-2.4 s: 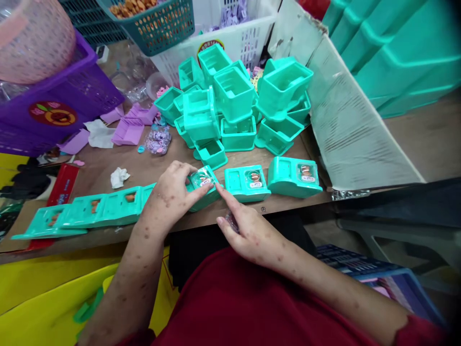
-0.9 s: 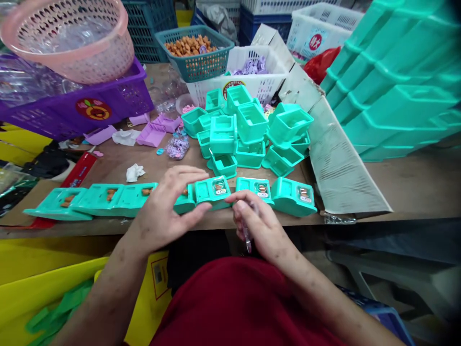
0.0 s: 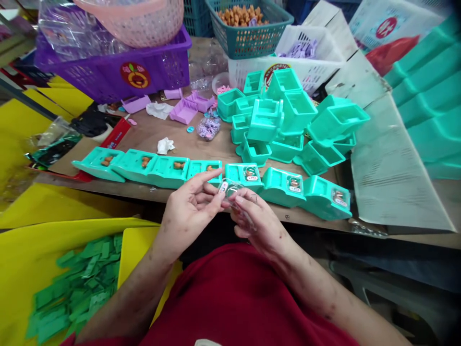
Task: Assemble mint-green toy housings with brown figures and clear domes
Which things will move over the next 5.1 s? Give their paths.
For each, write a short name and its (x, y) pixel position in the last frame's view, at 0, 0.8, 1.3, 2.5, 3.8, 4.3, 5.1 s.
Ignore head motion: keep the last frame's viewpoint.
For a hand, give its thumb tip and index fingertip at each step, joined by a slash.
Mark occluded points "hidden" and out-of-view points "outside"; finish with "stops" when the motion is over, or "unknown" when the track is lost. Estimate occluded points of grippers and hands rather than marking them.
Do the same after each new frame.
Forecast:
clear dome cover with label: (229, 189) (213, 171) (212, 170) (211, 170) (212, 170) (206, 172) (211, 174)
clear dome cover with label: (245, 215) (240, 203) (224, 206) (270, 244) (250, 230) (251, 232) (224, 225)
left hand: (226, 196)/(224, 173) (214, 178)/(218, 166) (214, 184)/(223, 169) (220, 177)/(219, 165) (223, 174)/(218, 170) (223, 165)/(219, 169) (202, 227)/(203, 206)
right hand: (237, 191)/(235, 199) (230, 201)/(223, 193) (222, 202)/(220, 175) (259, 238)/(249, 223) (239, 229)/(230, 223) (239, 234)/(232, 231) (194, 206)/(198, 192)

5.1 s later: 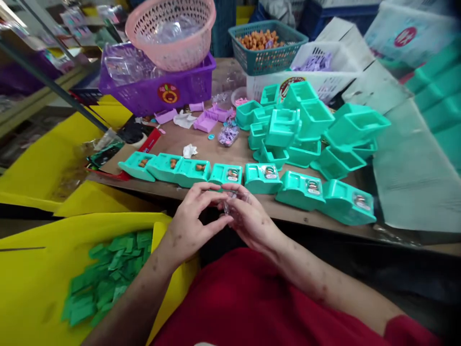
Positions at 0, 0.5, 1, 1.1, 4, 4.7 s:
mint-green toy housing with brown figure: (193, 172) (193, 172) (193, 172) (193, 172) (196, 181) (195, 174)
clear dome cover with label: (228, 204) (205, 202) (176, 164) (178, 163) (198, 173) (202, 169)
clear dome cover with label: (247, 219) (230, 212) (230, 217) (232, 214) hidden hidden
left hand: (229, 217)/(230, 199) (204, 209)/(210, 194) (182, 168)/(181, 148) (189, 165)/(193, 153) (202, 179)/(211, 171) (201, 174)/(208, 160)
right hand: (224, 198)/(225, 187) (221, 191)/(223, 186) (219, 198)/(217, 198) (223, 200)/(219, 199) (217, 199)/(212, 179) (206, 195)/(205, 177)

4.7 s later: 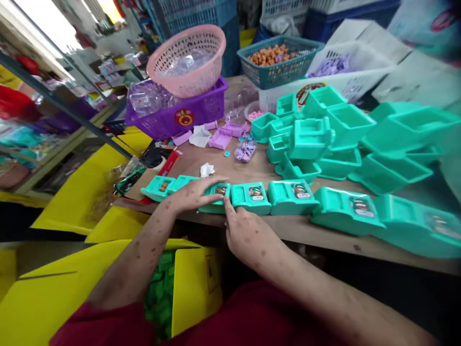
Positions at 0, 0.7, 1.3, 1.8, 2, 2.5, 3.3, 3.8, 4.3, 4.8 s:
clear dome cover with label: hidden hidden hidden (225, 234) (199, 247) (181, 255) (160, 185) (175, 183) (180, 183) (184, 182)
clear dome cover with label: hidden hidden hidden (248, 255) (229, 271) hidden hidden hidden hidden hidden
left hand: (221, 196)/(227, 180) (222, 195)/(228, 189) (224, 197)/(226, 183) (231, 247)/(237, 207) (224, 260)/(225, 222) (201, 251)/(204, 247) (178, 192)/(184, 174) (184, 192)/(194, 182) (190, 194)/(195, 183) (189, 193)/(197, 181)
right hand: (229, 221)/(224, 198) (223, 220)/(222, 199) (248, 250)/(237, 227) (237, 214)/(226, 248) (215, 234)/(215, 256) (207, 245)/(209, 247) (214, 238)/(213, 241) (217, 244)/(214, 246) (221, 243)/(218, 246) (223, 246)/(220, 249)

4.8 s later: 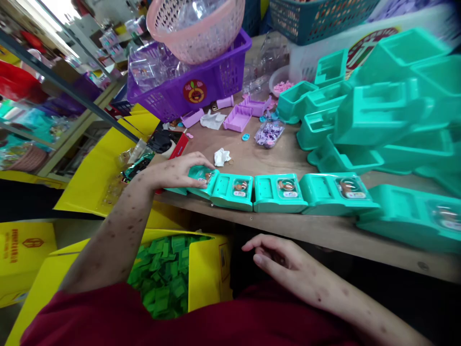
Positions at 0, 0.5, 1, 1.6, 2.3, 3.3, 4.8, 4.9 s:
mint-green toy housing with brown figure: (176, 189) (176, 189) (176, 189) (176, 189) (176, 189) hidden outside outside
clear dome cover with label: (205, 177) (206, 178) (206, 178) (207, 178) (206, 178) (215, 171) stops
left hand: (207, 186)/(215, 171) (213, 179)/(211, 171) (213, 181)/(218, 173) (210, 187)/(216, 164) (217, 177)/(215, 175) unknown
right hand: (250, 254)/(243, 253) (256, 257)/(246, 257) (258, 257)/(249, 256) (260, 254)/(250, 253) (266, 276)/(254, 270) (310, 283)/(295, 260) (427, 305)/(397, 328) (429, 299)/(398, 321)

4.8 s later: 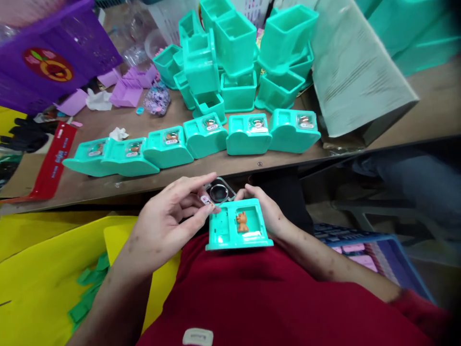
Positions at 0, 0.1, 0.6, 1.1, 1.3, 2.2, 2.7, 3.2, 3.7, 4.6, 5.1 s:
mint-green toy housing with brown figure: (238, 226) (235, 219) (236, 219) (239, 218) (240, 218) (235, 219) (233, 220) (234, 211) (231, 218) (243, 223) (231, 222)
clear dome cover with label: (215, 193) (217, 189) (234, 218) (237, 218) (240, 219) (241, 223) (237, 219) (242, 210) (235, 215) (236, 219) hidden
left hand: (213, 207)/(215, 177) (217, 208)/(213, 172) (236, 218)/(229, 204) (241, 218)/(236, 207) (240, 218)/(237, 206) (238, 221)/(238, 212) (238, 222)/(234, 212) (235, 231)/(230, 193) (240, 244)/(234, 196) (225, 227)/(233, 196) unknown
right hand: (243, 183)/(237, 204) (243, 179)/(237, 200) (241, 180)/(235, 198) (242, 180)/(236, 198) (242, 180)/(235, 198) (236, 217)/(229, 195) (237, 231)/(235, 186) (243, 216)/(239, 180) (239, 197)/(234, 183) (249, 210)/(232, 190) unknown

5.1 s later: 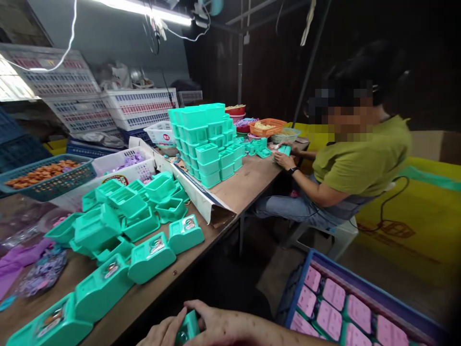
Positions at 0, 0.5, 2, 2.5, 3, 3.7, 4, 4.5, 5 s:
mint-green toy housing with brown figure: (49, 326) (49, 326) (49, 326) (49, 326) outside outside stops
mint-green toy housing with brown figure: (103, 287) (103, 287) (103, 287) (103, 287) (103, 287) (77, 308) outside outside outside
clear dome cover with label: (110, 270) (110, 270) (110, 270) (110, 270) (110, 270) (85, 295) (35, 338) hidden hidden
clear dome cover with label: (50, 322) (50, 322) (50, 322) (50, 322) outside hidden hidden hidden hidden

